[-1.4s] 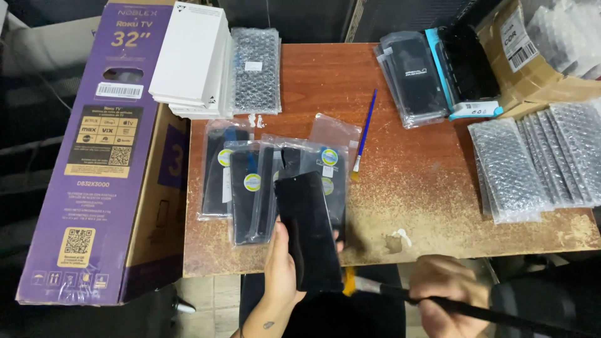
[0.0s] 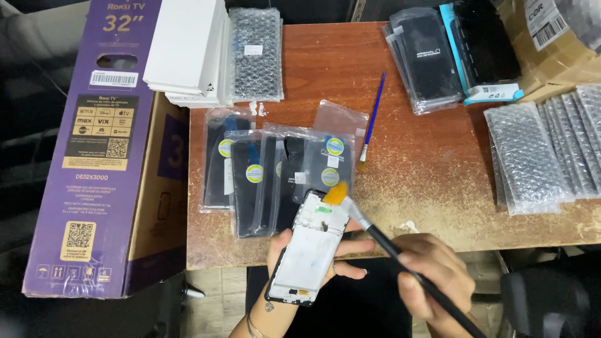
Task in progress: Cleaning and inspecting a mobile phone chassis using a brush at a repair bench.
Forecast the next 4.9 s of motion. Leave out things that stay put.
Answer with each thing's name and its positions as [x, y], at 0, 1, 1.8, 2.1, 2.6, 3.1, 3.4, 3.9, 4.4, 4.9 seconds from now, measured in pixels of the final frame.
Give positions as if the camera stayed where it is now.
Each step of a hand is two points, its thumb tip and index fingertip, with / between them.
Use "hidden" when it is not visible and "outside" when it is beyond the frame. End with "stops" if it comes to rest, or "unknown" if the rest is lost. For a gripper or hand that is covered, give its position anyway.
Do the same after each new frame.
phone screen chassis with black front and white back: [308, 248] [317, 249] [309, 251] [313, 260] [314, 258] [315, 264] [321, 266] [307, 260] [303, 255] [305, 240]
large black-handled brush: [408, 267] [419, 183] stops
thin blue-handled brush: [373, 120] [373, 120] [373, 120] [371, 118] [419, 245] [407, 276] [413, 270] [421, 276] [407, 281] [376, 285]
left hand: [287, 231]/[350, 213] [303, 231]/[337, 216] [289, 239]/[329, 210] [288, 251]/[328, 221] [292, 251]/[330, 220] [296, 259]/[327, 226] [298, 259]/[330, 226] [279, 250]/[324, 219] [273, 248]/[320, 213] [279, 227]/[314, 193]
right hand: [407, 275]/[407, 258] [331, 226]/[334, 219] [430, 156]/[420, 143] [366, 122]/[385, 134] [395, 239]/[394, 236] [380, 269]/[374, 256] [385, 257]/[381, 246] [382, 263]/[374, 251] [380, 271]/[369, 260] [356, 278]/[353, 272]

